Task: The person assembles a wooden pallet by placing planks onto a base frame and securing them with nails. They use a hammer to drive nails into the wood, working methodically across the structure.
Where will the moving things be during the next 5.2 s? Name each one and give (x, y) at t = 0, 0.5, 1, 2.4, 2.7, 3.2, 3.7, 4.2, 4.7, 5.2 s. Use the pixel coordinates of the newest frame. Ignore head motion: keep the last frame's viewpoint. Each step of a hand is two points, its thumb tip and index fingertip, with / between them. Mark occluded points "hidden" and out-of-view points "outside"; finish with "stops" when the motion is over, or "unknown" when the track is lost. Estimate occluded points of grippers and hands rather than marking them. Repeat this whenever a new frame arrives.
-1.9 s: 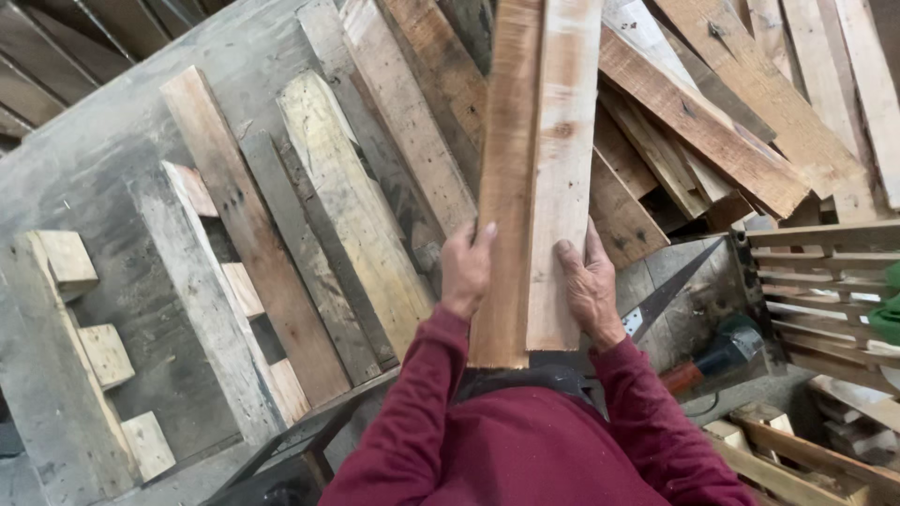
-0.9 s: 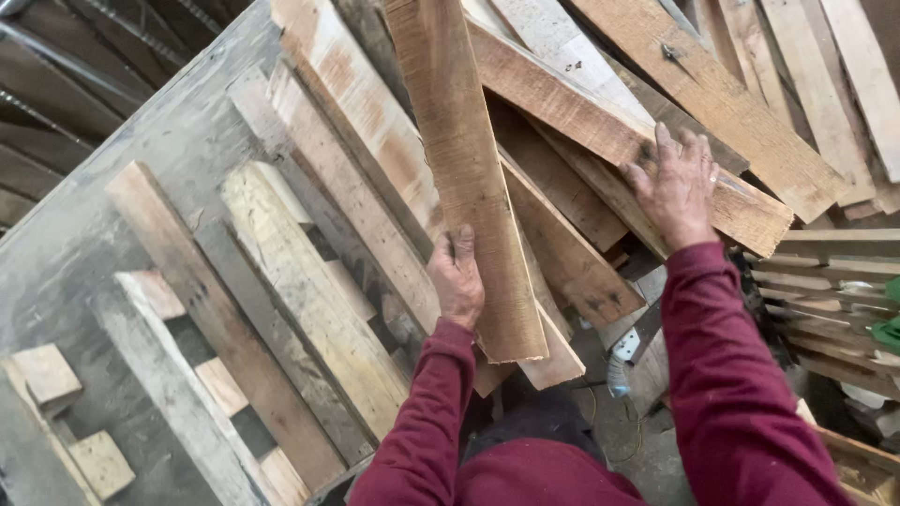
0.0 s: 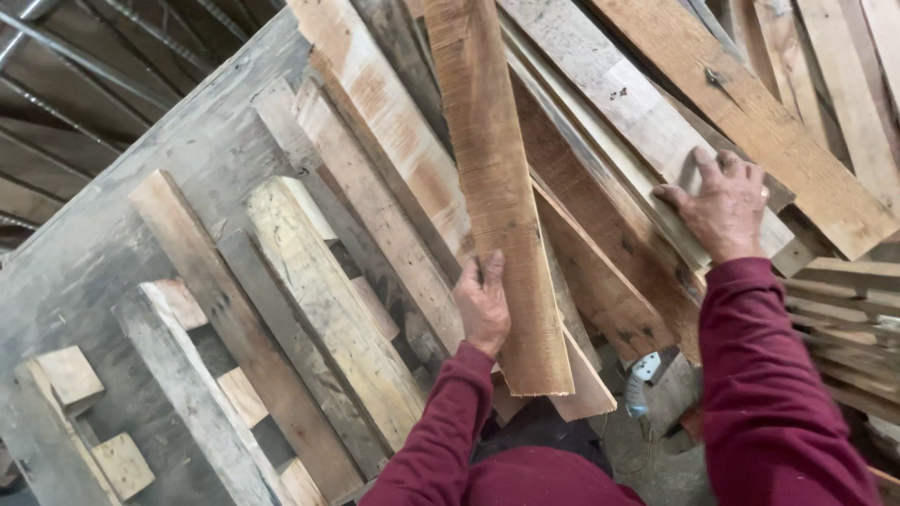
orange-brown plank: (495, 183) (500, 188) (489, 224) (228, 402) (159, 411) stops
pale greyish-pink plank: (616, 91) (579, 154) (547, 201) (263, 422) (265, 409) (283, 436) outside outside outside outside
left hand: (496, 256)/(500, 254) (497, 257)/(503, 254) (458, 317)/(479, 301) (134, 504)/(80, 486) (276, 500)/(237, 469) (286, 502)/(249, 474) outside outside outside/(358, 487) (429, 505)/(384, 464)
right hand: (655, 191)/(696, 150) (613, 222)/(613, 200) (559, 318)/(575, 267) outside/(298, 495) outside/(304, 487) outside outside/(317, 490) outside (447, 480)/(449, 461) (464, 465)/(465, 450)

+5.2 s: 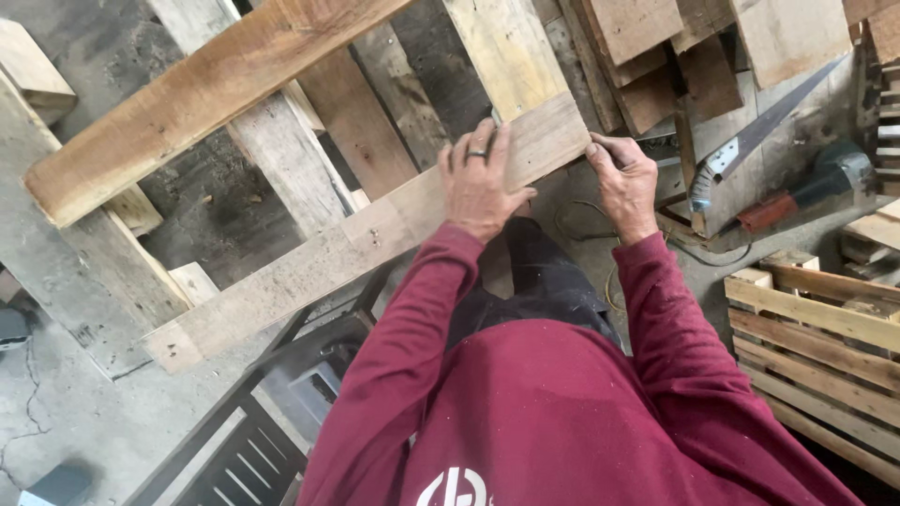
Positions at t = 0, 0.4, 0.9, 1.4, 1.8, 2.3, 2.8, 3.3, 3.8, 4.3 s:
pale greyish-pink plank: (377, 235) (378, 228) (375, 232) (319, 231) (261, 332) (249, 324) (239, 323) (222, 319) (238, 299) (260, 278)
left hand: (534, 198)/(503, 124) (539, 185)/(518, 116) (539, 178)/(521, 114) (466, 205)/(413, 160) (198, 378)/(199, 375) (180, 366)/(175, 370) (209, 354)/(184, 392) (215, 316)/(158, 358) (171, 366)/(155, 370) (161, 358)/(155, 351)
right hand: (590, 146)/(592, 134) (593, 147)/(593, 139) (598, 139)/(596, 134) (461, 180)/(452, 164) (220, 371)/(189, 358) (212, 368)/(148, 351) (211, 357)/(152, 341) (206, 352)/(143, 334) (212, 350)/(149, 332) (220, 346)/(162, 323)

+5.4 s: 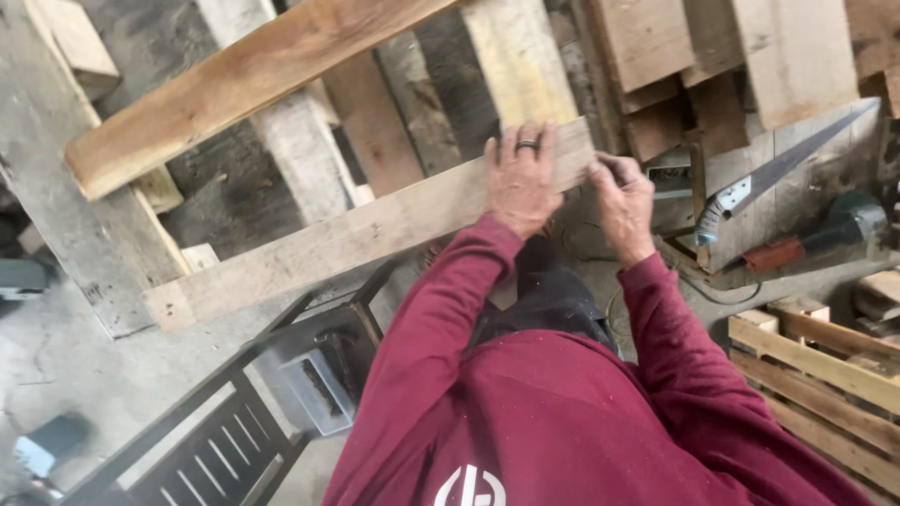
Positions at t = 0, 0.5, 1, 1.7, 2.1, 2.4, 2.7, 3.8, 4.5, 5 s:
pale greyish-pink plank: (377, 229) (383, 215) (344, 214) hidden hidden hidden hidden hidden hidden hidden
left hand: (559, 197)/(548, 123) (541, 195)/(530, 121) (550, 200)/(539, 125) (362, 421)/(348, 408) (344, 438)/(340, 431) (340, 433)/(336, 426) (343, 423)/(342, 418) (316, 440)/(321, 426) (331, 439)/(334, 429) (331, 438)/(337, 427)
right hand: (594, 168)/(593, 158) (572, 165)/(572, 151) (584, 174)/(590, 156) (353, 420)/(350, 410) (306, 436)/(304, 433) (315, 411)/(309, 411) (334, 400)/(328, 393) (320, 393)/(311, 388) (333, 425)/(327, 415) (325, 410)/(324, 401)

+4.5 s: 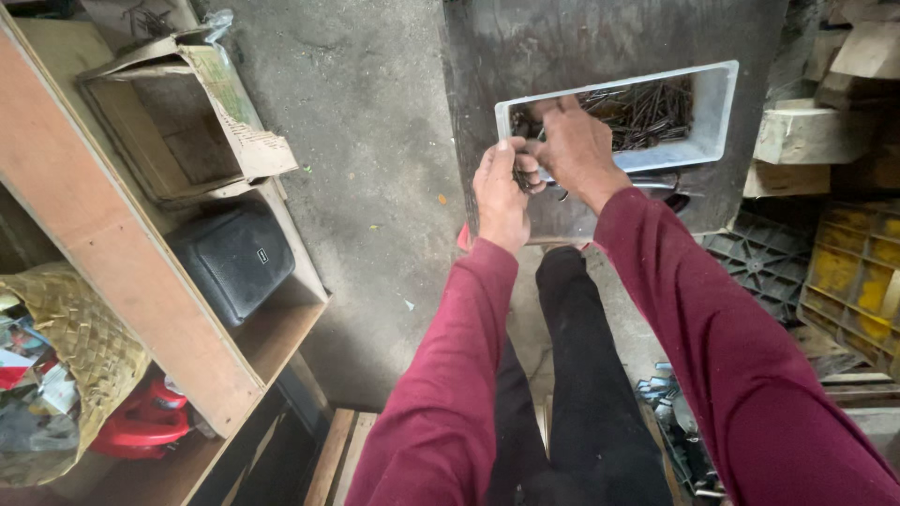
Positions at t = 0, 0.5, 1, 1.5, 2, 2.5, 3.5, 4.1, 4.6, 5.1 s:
handful of nails: (523, 169) (522, 174) (562, 152) (543, 146) (532, 154) (542, 147) (561, 159) (534, 130) (582, 83) outside
claw hammer with black grip: (640, 184) (640, 184) (640, 184) (640, 184) (640, 184) (640, 184) (640, 184) (625, 97) (685, 100) (887, 413)
left hand: (504, 148)/(520, 149) (505, 146)/(522, 151) (553, 118)/(563, 123) (521, 117)/(548, 117) (495, 116)/(534, 127) (521, 106)/(549, 117) (566, 128)/(577, 128) (525, 105)/(523, 108) (576, 39)/(595, 47) outside
right hand: (528, 148)/(536, 116) (574, 148)/(586, 137) (574, 171)/(577, 137) (588, 140)/(586, 133) (589, 127)/(595, 125) (581, 150)/(580, 146) (578, 142)/(578, 139) (561, 108)/(551, 121) (649, 111)/(629, 120) (772, 405)/(790, 393)

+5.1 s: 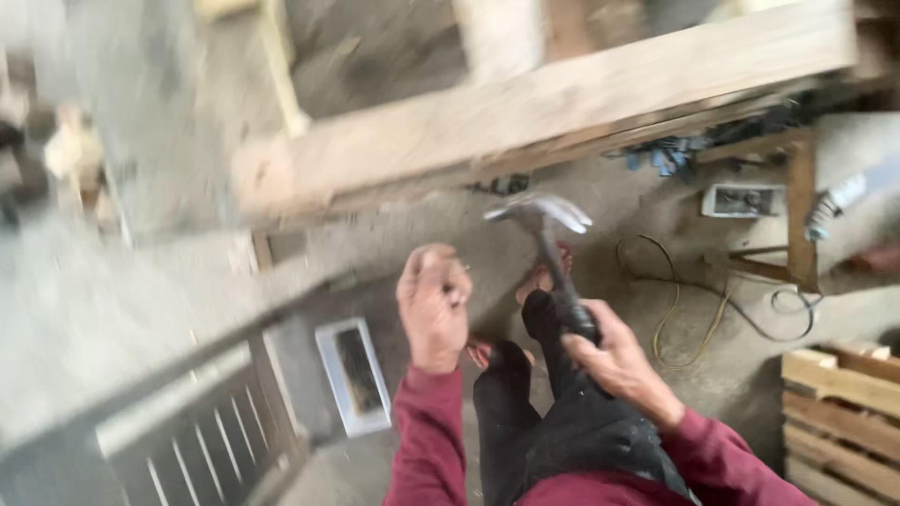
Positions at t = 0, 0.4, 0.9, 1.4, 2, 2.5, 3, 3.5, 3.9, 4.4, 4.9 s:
handful of nails: (450, 288) (677, 42) (699, 39) (848, 104) (810, 130) (839, 80) (810, 83) (798, 95) (788, 78) (778, 62) (781, 57)
claw hammer with black grip: (557, 270) (714, 177) (711, 140) (794, 200) (797, 184) (788, 215) (860, 165) (873, 153) (843, 157) (837, 144) (839, 162)
left hand: (434, 255)/(447, 255) (701, 30)/(692, 44) (718, 35)/(707, 38) (856, 113)/(862, 107) (823, 135)/(810, 133) (851, 89)/(850, 86) (820, 85)/(823, 78) (815, 96)/(824, 89) (802, 83)/(807, 66) (796, 60)/(788, 58) (805, 54)/(785, 67)
right hand: (568, 338)/(569, 312) (680, 232)/(700, 216) (683, 191)/(682, 196) (743, 196)/(732, 201) (754, 171)/(742, 179) (733, 226)/(724, 233) (834, 192)/(795, 211) (841, 178)/(815, 198) (811, 184)/(793, 200) (833, 179)/(809, 193) (824, 189)/(797, 217)

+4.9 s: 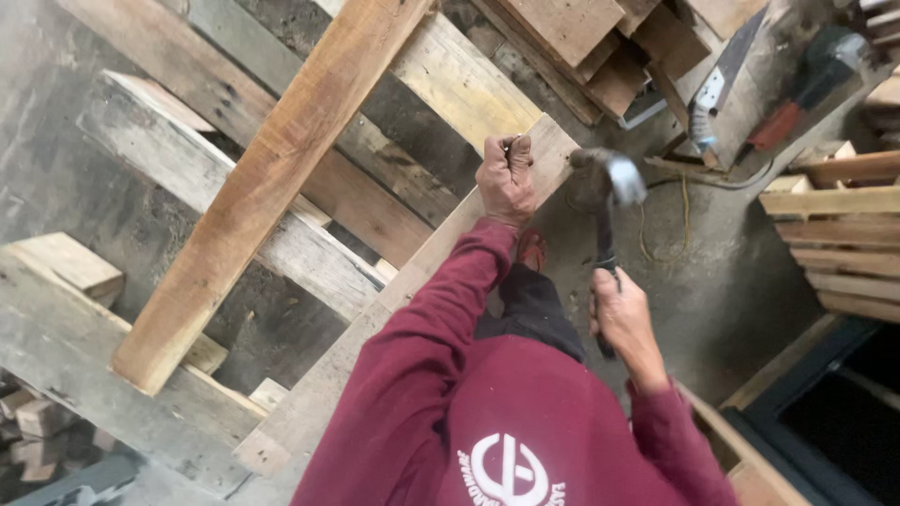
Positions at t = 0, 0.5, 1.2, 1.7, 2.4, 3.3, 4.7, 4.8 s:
handful of nails: (509, 149) (505, 167) (356, 403) (256, 482) (251, 457) (284, 455) hidden hidden
claw hammer with black grip: (606, 236) (605, 233) (476, 291) (379, 371) (262, 442) (264, 393) (306, 349) (317, 367)
left hand: (525, 143)/(520, 149) (516, 151)/(514, 154) (342, 399)/(344, 392) (252, 478)/(252, 478) (244, 452)/(240, 454) (270, 451)/(271, 451) (256, 395)/(260, 384) (251, 388)/(257, 376)
right hand: (602, 273)/(597, 293) (602, 273)/(601, 285) (524, 328)/(537, 318) (419, 397)/(434, 381) (290, 474)/(309, 446) (275, 410)/(317, 407) (328, 367)/(319, 342) (330, 382)/(316, 360)

